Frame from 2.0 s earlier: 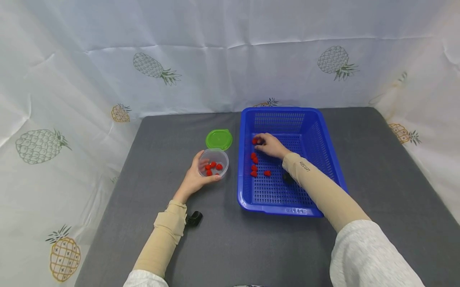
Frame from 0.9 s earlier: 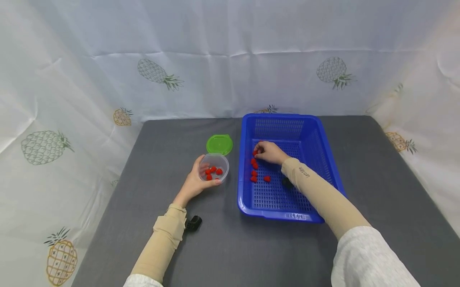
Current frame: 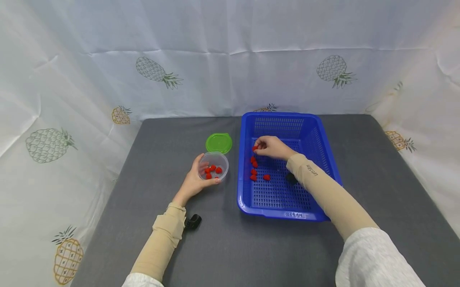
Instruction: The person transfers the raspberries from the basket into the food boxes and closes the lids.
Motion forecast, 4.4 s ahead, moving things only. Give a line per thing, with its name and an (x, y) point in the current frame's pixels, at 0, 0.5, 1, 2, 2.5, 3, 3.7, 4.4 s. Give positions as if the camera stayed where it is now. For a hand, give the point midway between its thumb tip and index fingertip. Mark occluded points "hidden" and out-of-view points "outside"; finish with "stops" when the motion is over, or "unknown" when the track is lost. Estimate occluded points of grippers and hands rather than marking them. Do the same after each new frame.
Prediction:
red raspberry: (255, 148) (253, 139) (250, 137) (234, 137) (218, 140) (210, 147) (209, 157) (208, 164)
right hand: (256, 152) (254, 142) (250, 139) (232, 137) (217, 141) (208, 148) (207, 159) (207, 165)

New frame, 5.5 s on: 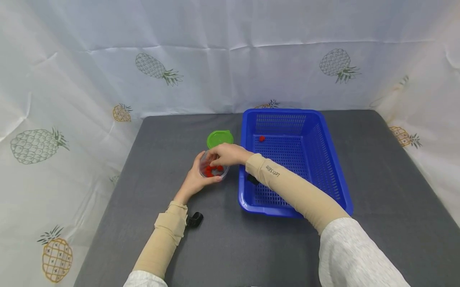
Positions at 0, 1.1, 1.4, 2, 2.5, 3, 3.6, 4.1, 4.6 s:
right hand: (207, 164) (212, 152) (223, 141) (250, 135) (255, 140) (255, 151) (254, 157) stops

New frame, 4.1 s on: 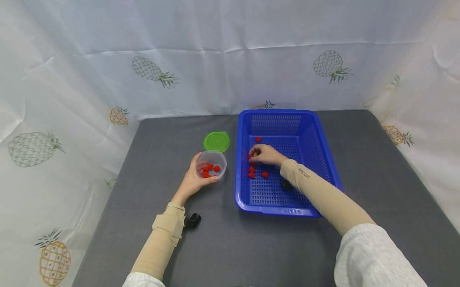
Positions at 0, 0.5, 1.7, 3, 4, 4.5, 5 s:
red raspberry: (250, 156) (250, 156) (250, 147) (252, 153) (247, 147) (250, 138) (250, 132)
right hand: (250, 159) (251, 157) (250, 148) (250, 157) (248, 150) (250, 139) (251, 131)

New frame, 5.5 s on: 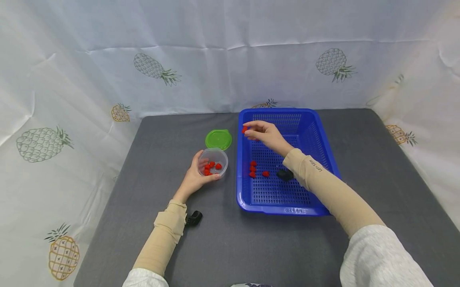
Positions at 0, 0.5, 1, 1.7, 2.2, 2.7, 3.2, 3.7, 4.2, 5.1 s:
red raspberry: (245, 129) (234, 129) (220, 133) (206, 142) (204, 147) (207, 150) (210, 154) (207, 162) stops
right hand: (245, 129) (234, 128) (219, 132) (205, 143) (202, 147) (205, 152) (207, 155) (208, 153) (207, 153) (216, 132)

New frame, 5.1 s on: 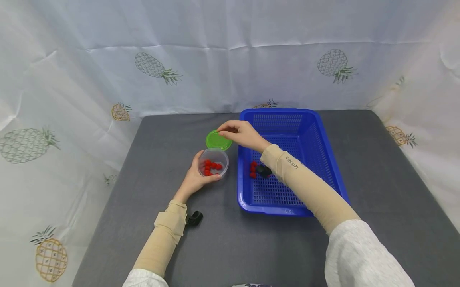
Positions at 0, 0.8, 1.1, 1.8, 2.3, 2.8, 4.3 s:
red raspberry: (259, 138) (259, 138) (259, 138) (259, 138) (259, 139) (260, 139) (250, 133)
right hand: (217, 132) (252, 120) (257, 126) (259, 137) (258, 141) (260, 141) (248, 134)

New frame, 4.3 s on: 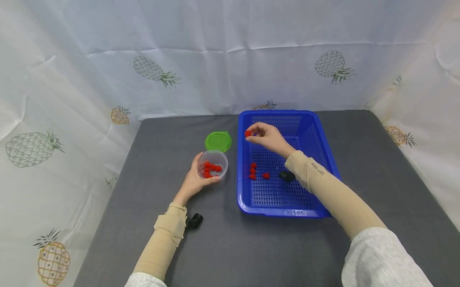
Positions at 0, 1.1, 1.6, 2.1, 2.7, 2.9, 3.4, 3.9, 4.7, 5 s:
red raspberry: (248, 134) (218, 144) (209, 151) (212, 155) (212, 154) (212, 154) (217, 164) stops
right hand: (247, 135) (217, 146) (207, 155) (210, 158) (212, 156) (212, 156) (212, 155) (211, 155) (215, 147) (224, 139)

